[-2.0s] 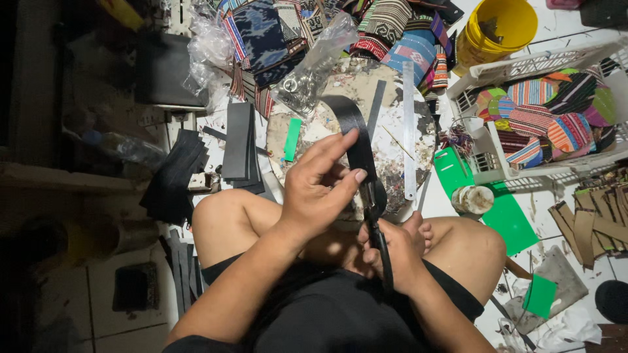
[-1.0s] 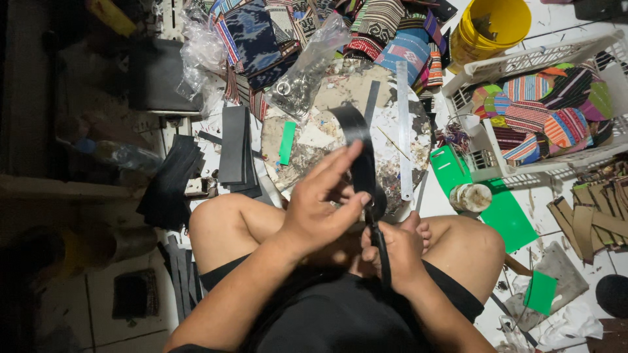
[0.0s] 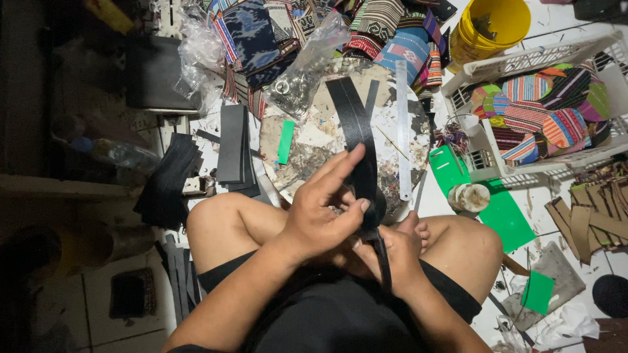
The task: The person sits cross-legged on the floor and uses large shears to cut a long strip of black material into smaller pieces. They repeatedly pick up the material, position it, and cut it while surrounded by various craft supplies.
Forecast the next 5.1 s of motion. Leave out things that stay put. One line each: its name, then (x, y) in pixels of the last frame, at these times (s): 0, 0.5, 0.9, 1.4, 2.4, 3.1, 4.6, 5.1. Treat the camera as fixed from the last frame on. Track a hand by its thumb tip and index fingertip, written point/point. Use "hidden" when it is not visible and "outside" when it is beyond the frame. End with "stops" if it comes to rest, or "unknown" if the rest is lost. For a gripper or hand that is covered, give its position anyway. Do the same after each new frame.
large black shears: (379, 241) (380, 244) (378, 248) (380, 248) (379, 246) (374, 222) (388, 240) (370, 244)
long black strip with one marked line: (364, 162) (363, 168) (360, 175) (367, 189) (374, 216) (375, 226) (205, 162) (188, 304)
left hand: (361, 202)/(358, 151) (366, 209)/(355, 159) (355, 193)/(348, 144) (363, 204)/(358, 155) (365, 204)/(361, 159) (361, 219)/(355, 169) (209, 190)/(194, 174) (215, 311)/(162, 302)
right hand: (355, 241)/(371, 247) (356, 243)/(376, 256) (351, 245)/(367, 255) (356, 241)/(376, 252) (356, 243)/(364, 248) (346, 240)/(356, 241) (371, 264)/(372, 266) (357, 268)/(359, 266)

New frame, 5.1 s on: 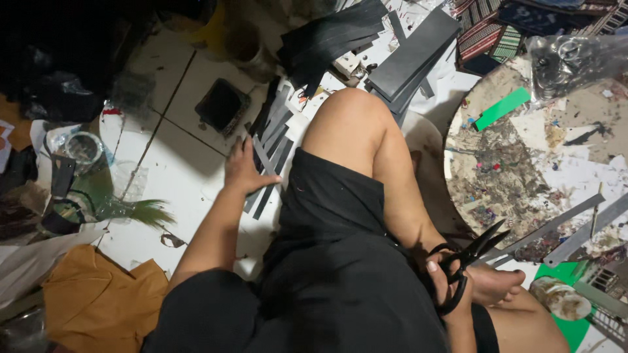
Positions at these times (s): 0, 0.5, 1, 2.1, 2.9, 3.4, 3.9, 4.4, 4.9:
large black shears: (465, 258) (457, 267) (465, 273) (488, 266) (480, 266) (469, 268) (475, 265) (498, 256) (512, 267)
stack of dark gray rectangular pieces: (414, 55) (414, 55) (424, 53) (298, 59) (189, 132) stops
wide black sheet with marked lines: hidden hidden hidden hidden hidden (345, 30) (343, 31) outside outside
left hand: (281, 180)/(247, 134) (306, 105)/(307, 84) (419, 102)/(400, 53) (281, 52)/outside (238, 141)/(230, 127) (331, 40)/(315, 16) (333, 31)/(335, 13) (617, 165)/outside (585, 225)/outside
right hand: (432, 263)/(431, 262) (430, 266)/(435, 269) (513, 274)/(487, 280) (465, 259)/(505, 268) (503, 268)/(512, 277) (510, 274)/(486, 280) (455, 266)/(445, 255) (465, 276)/(467, 246) (484, 301)/(471, 262)

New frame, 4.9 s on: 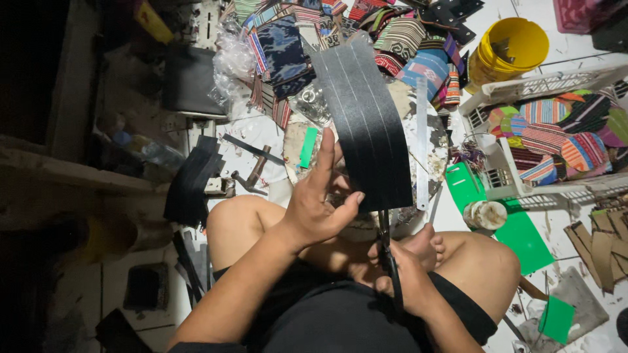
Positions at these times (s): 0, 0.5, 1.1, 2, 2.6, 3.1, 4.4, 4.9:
large black shears: (385, 240) (438, 222) (500, 208) (390, 243) (392, 244) (397, 247) (402, 257) (401, 258)
wide black sheet with marked lines: (367, 126) (364, 160) (373, 236) (391, 151) (390, 146) (402, 151) (401, 150) (404, 155)
left hand: (358, 194)/(326, 137) (367, 224)/(329, 174) (308, 243)/(324, 225) (373, 197)/(375, 140) (376, 196)/(375, 138) (384, 206)/(385, 148) (387, 211)/(383, 157) (381, 205)/(380, 156)
right hand: (378, 283)/(371, 257) (391, 246)/(385, 222) (438, 232)/(447, 217) (384, 284)/(373, 253) (387, 283)/(384, 261) (385, 273)/(390, 268) (384, 272)/(407, 270) (385, 275)/(390, 264)

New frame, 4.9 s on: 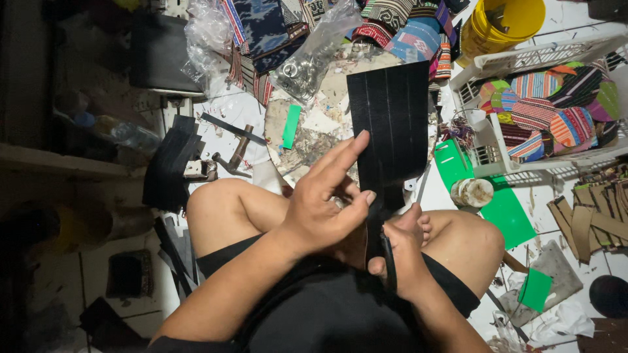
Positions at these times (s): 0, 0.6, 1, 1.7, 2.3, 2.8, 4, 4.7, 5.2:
large black shears: (387, 243) (386, 243) (382, 244) (381, 237) (376, 228) (359, 230) (387, 190) (372, 217) (375, 217)
wide black sheet with marked lines: (390, 137) (386, 145) (384, 153) (385, 162) (379, 159) (361, 155) (342, 114) (359, 110) (366, 112)
thin black strip: hidden hidden hidden hidden hidden (341, 190) (307, 145) stops
left hand: (366, 192)/(364, 139) (370, 198)/(363, 144) (362, 181)/(355, 132) (365, 194)/(358, 140) (363, 200)/(354, 141) (348, 144)/(340, 137) (336, 153)/(327, 109) (349, 166)/(350, 110) (353, 171)/(354, 113)
right hand: (370, 262)/(376, 248) (372, 261)/(372, 251) (365, 262)/(366, 249) (366, 253)/(373, 247) (358, 238)/(362, 237) (344, 250)/(357, 243) (377, 214)/(364, 199) (368, 253)/(360, 233) (360, 244)/(371, 241)

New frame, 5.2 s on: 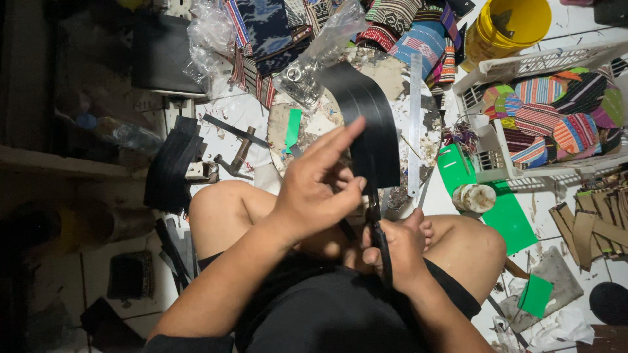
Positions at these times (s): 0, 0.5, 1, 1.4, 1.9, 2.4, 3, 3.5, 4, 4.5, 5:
large black shears: (377, 224) (378, 225) (380, 236) (381, 239) (381, 241) (382, 239) (381, 245) (380, 247) (380, 246) (378, 242) (369, 239)
wide black sheet with marked lines: (371, 122) (375, 128) (375, 125) (372, 120) (376, 130) (387, 141) (381, 160) (381, 169) (383, 172) (382, 167) (348, 183)
thin black strip: hidden hidden hidden hidden hidden hidden hidden hidden hidden (384, 207) (335, 214)
left hand: (357, 180)/(359, 122) (365, 183)/(362, 128) (363, 186)/(360, 129) (362, 173)/(358, 134) (364, 187)/(361, 135) (371, 204)/(371, 151) (366, 188)/(360, 139) (368, 199)/(366, 151) (367, 193)/(365, 153) (369, 200)/(356, 146) (342, 169)/(336, 141)
right hand: (362, 251)/(372, 247) (359, 241)/(373, 248) (362, 249)/(377, 247) (361, 251)/(378, 250) (360, 259)/(380, 244) (361, 250)/(377, 242) (358, 258)/(358, 244) (357, 248)/(361, 245) (347, 254)/(352, 233) (354, 245)/(355, 240) (360, 254)/(365, 251)

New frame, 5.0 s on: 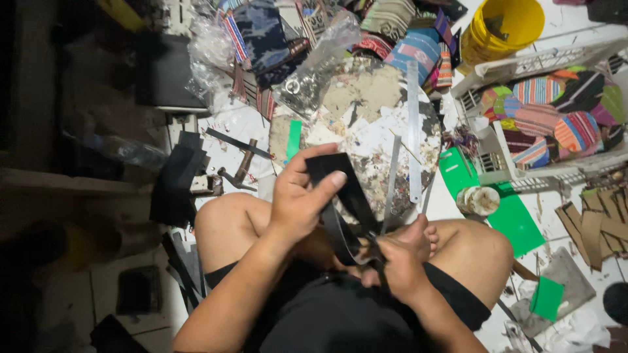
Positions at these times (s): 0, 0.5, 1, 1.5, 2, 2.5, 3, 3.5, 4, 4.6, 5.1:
large black shears: (373, 245) (436, 231) (476, 211) (477, 164) (380, 221) (386, 231) (386, 231) (388, 232) (390, 234) (390, 243) (395, 248)
wide black sheet with marked lines: (348, 191) (399, 221) (422, 210) (351, 154) (350, 108) (365, 126) (370, 132) (379, 139) (384, 149) (378, 135) (384, 145)
thin black strip: (334, 226) (356, 239) (308, 157) stops
left hand: (342, 178)/(334, 150) (384, 217)/(387, 188) (365, 216)/(364, 216) (356, 215)/(364, 194) (359, 166)/(358, 128) (368, 190)/(363, 134) (368, 190)/(365, 134) (375, 195)/(373, 140) (379, 198)/(378, 148) (376, 196)/(372, 142) (381, 209)/(378, 155)
right hand: (364, 260)/(369, 258) (393, 239)/(399, 225) (423, 220)/(432, 214) (457, 181)/(433, 166) (383, 252)/(368, 235) (384, 274)/(376, 252) (380, 271)/(376, 252) (371, 259)/(378, 251) (371, 252)/(380, 255) (370, 257)/(374, 250) (375, 263)/(365, 223)

